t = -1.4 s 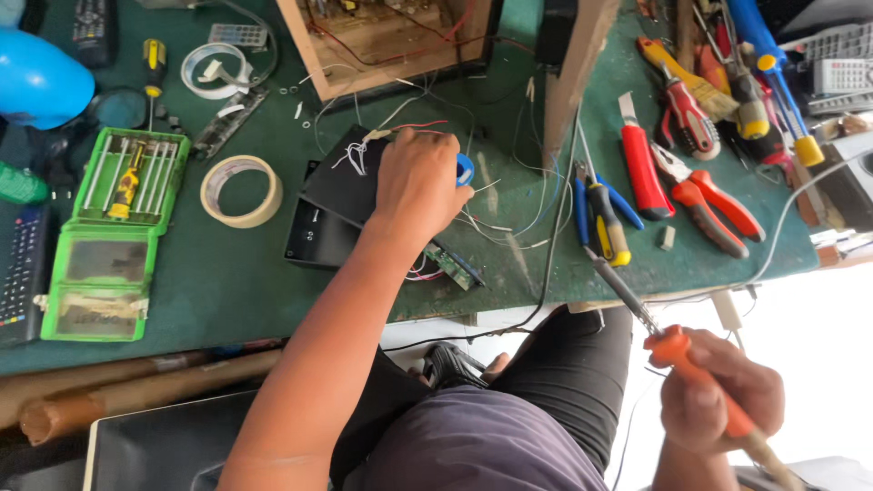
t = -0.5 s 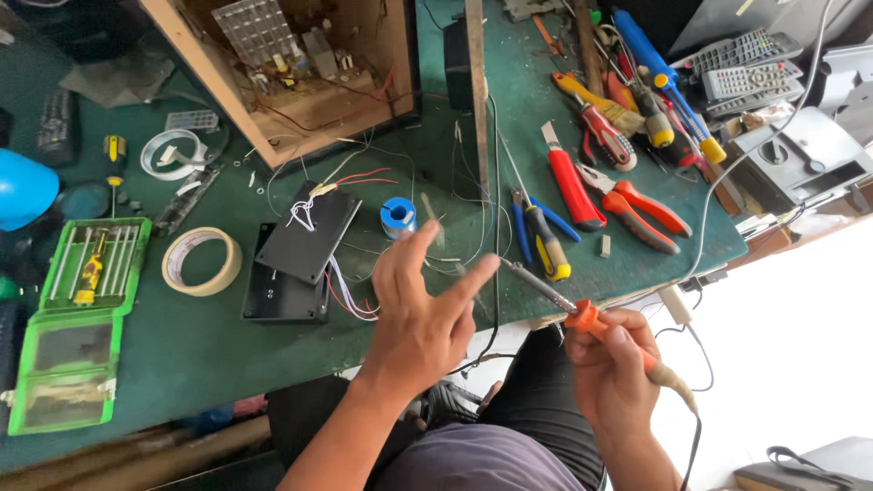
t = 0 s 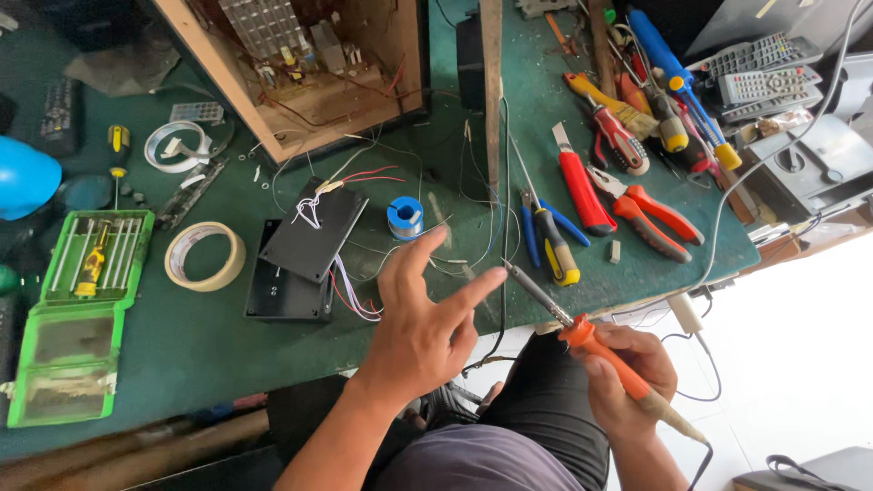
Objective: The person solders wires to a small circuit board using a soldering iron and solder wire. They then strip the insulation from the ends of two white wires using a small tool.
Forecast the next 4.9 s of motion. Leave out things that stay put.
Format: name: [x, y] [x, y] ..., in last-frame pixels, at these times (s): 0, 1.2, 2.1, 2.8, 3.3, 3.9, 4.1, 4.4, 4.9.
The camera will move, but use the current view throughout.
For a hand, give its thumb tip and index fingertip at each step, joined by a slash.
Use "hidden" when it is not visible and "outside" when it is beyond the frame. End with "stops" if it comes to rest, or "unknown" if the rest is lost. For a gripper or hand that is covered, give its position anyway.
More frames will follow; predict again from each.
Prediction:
orange-handled soldering iron: [581, 334] [554, 323] [578, 317] [567, 325] [583, 316] [601, 331] [545, 337] [480, 354] [444, 273]
blue spool of solder wire: [405, 217] [405, 217] [405, 217] [405, 217] [408, 212] [331, 215] [407, 361] [395, 403] [327, 371]
left hand: [456, 305]/[492, 265] [426, 266]/[458, 234] [449, 281]/[471, 242] [418, 262]/[425, 239] [412, 227]/[398, 200] [357, 221]/[337, 197] [448, 382]/[419, 332] [439, 421]/[412, 377] [363, 353]/[341, 340]
right hand: [593, 359]/[606, 341] [564, 363]/[561, 354] [605, 325]/[602, 335] [576, 358]/[592, 336] [608, 342]/[603, 321] [629, 375]/[626, 348] [529, 419]/[552, 381] [463, 406]/[486, 385] [437, 312]/[440, 303]

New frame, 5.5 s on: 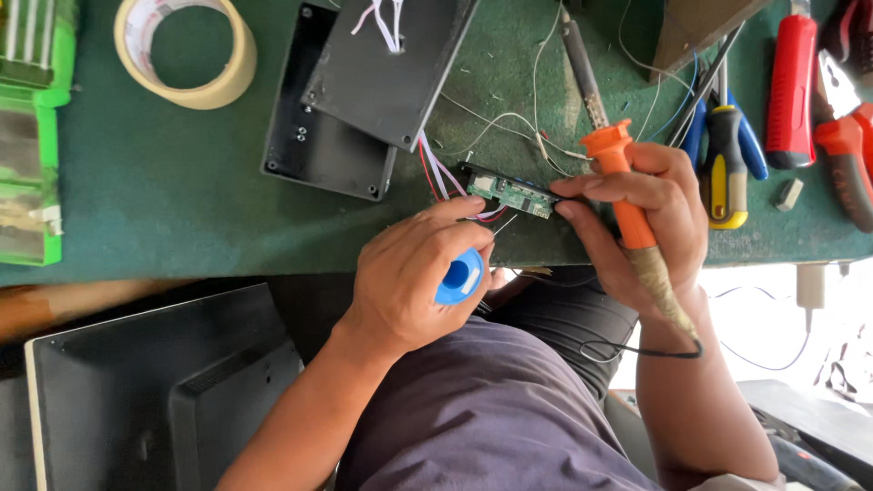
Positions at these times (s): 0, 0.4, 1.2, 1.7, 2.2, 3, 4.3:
orange-handled soldering iron: [610, 145] [610, 152] [643, 317] [643, 306] [617, 306] [611, 305] [603, 302]
left hand: [498, 250]/[485, 239] [500, 249]/[490, 236] [485, 240]/[484, 231] stops
right hand: [566, 195]/[603, 195] [561, 203]/[604, 199] [672, 346]/[680, 319] [662, 332]/[671, 314] [634, 338]/[649, 321] [625, 333]/[635, 318] [607, 322]/[625, 315]

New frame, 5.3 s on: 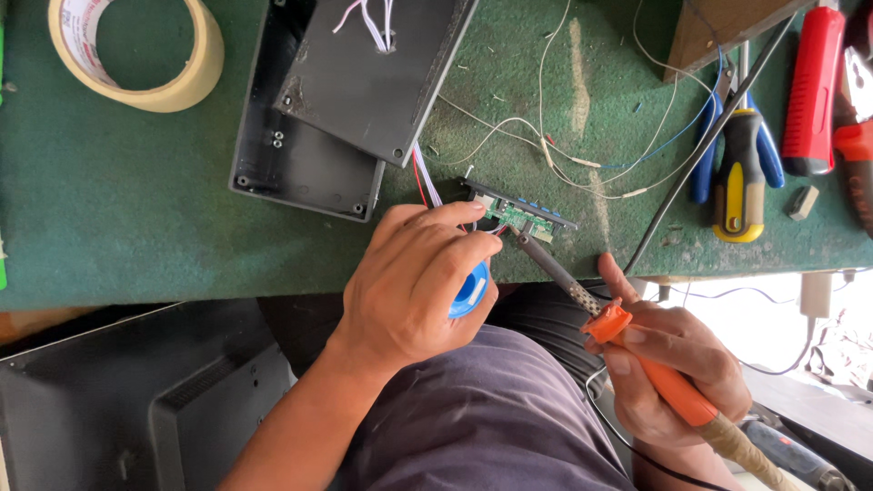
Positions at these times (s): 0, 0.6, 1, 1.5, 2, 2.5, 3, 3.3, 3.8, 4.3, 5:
orange-handled soldering iron: [610, 325] [636, 330] [756, 322] [638, 325] [619, 321] [617, 320] [617, 320] [617, 320] [616, 319] [616, 319] [739, 297]
right hand: [617, 353]/[636, 341] [658, 367]/[667, 346] [760, 363]/[773, 346] [659, 360]/[672, 342] [630, 348]/[648, 333] [633, 344]/[643, 332] [632, 344]/[643, 333] [631, 344]/[643, 332] [631, 344]/[643, 332] [631, 343]/[643, 332] [774, 321]/[801, 339]

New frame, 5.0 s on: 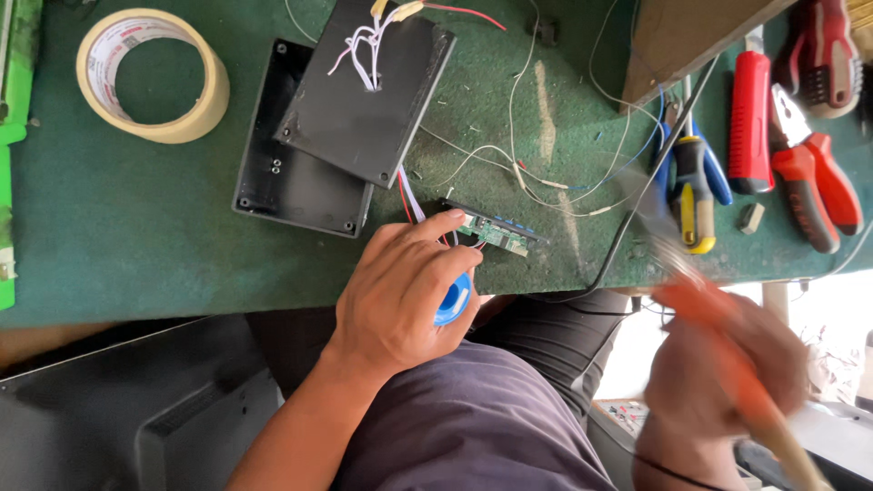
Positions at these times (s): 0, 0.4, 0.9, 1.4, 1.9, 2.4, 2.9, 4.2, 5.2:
orange-handled soldering iron: [693, 300] [704, 339] [598, 322] [594, 317] [593, 317] [598, 317] [593, 318] [696, 324] [597, 318]
right hand: [722, 319]/[748, 335] [731, 361]/[739, 342] [620, 346]/[628, 333] [616, 341]/[623, 328] [616, 341]/[622, 328] [620, 342]/[627, 331] [618, 342]/[622, 329] [724, 353]/[733, 340] [620, 347]/[626, 332]

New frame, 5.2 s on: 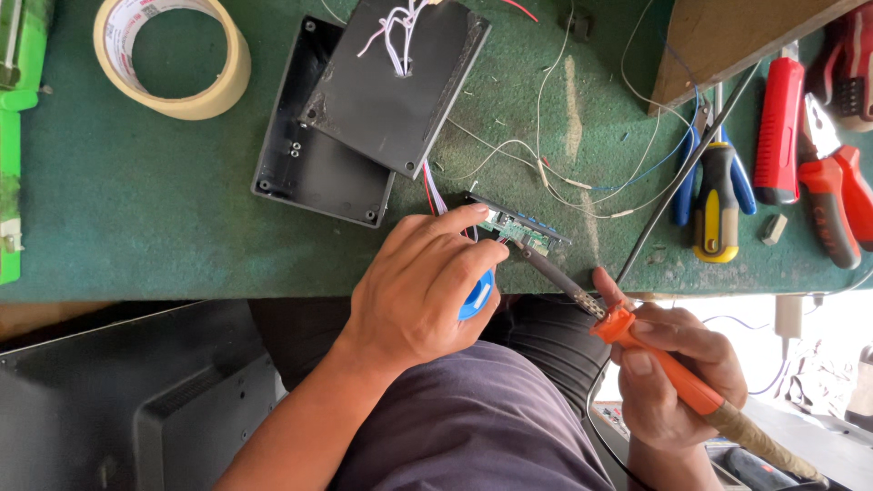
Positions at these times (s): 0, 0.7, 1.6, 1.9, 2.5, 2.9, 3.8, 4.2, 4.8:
orange-handled soldering iron: [617, 325] [616, 325] [720, 283] [719, 280] [704, 291] [685, 306] [710, 301] [657, 305] [651, 244]
blue spool of solder wire: [476, 293] [476, 295] [472, 296] [484, 279] [517, 303] [514, 309] [435, 282] [469, 278] [470, 264]
small green circuit board with black faceplate: [517, 226] [518, 226] [520, 230] [527, 226] [527, 226] [527, 226] [527, 226] [536, 225] [542, 211]
left hand: [491, 262]/[499, 253] [492, 262]/[500, 254] [491, 267]/[497, 256] [512, 274]/[567, 251] [520, 304]/[596, 200] [531, 329]/[594, 193] [477, 276]/[461, 183] [492, 265]/[489, 198] [495, 251]/[493, 191]
right hand: [640, 355]/[646, 340] [642, 354]/[648, 340] [762, 307]/[750, 296] [760, 290]/[743, 310] [738, 325]/[742, 307] [692, 342]/[712, 322] [738, 336]/[738, 317] [679, 340]/[688, 323] [680, 277]/[681, 265]

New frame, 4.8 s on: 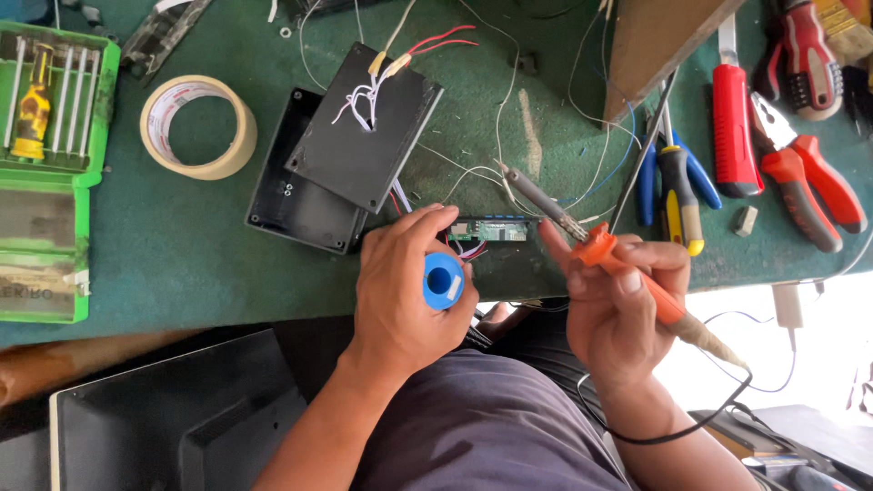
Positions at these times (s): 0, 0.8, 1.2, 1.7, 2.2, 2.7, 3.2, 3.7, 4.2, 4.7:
orange-handled soldering iron: [597, 248] [591, 321] [580, 321] [576, 320] [576, 320] [581, 321] [577, 320] [596, 326] [636, 261] [682, 310]
blue spool of solder wire: [441, 281] [459, 280] [458, 279] [459, 279] [458, 280] [458, 280] [458, 280] [457, 280] [444, 292] [232, 297]
left hand: [465, 268]/[451, 217] [479, 255]/[463, 227] [477, 255]/[461, 226] [478, 254]/[462, 227] [478, 255]/[462, 228] [477, 254]/[463, 229] [477, 255]/[463, 231] [477, 256]/[465, 232] [475, 264]/[455, 253] [271, 252]/[212, 263]
right hand: [626, 275]/[625, 265] [603, 340]/[616, 332] [588, 340]/[599, 332] [585, 340]/[597, 331] [584, 340]/[596, 331] [590, 341]/[600, 332] [584, 340]/[596, 331] [611, 349]/[620, 338] [674, 290]/[666, 273] [706, 330]/[711, 317]

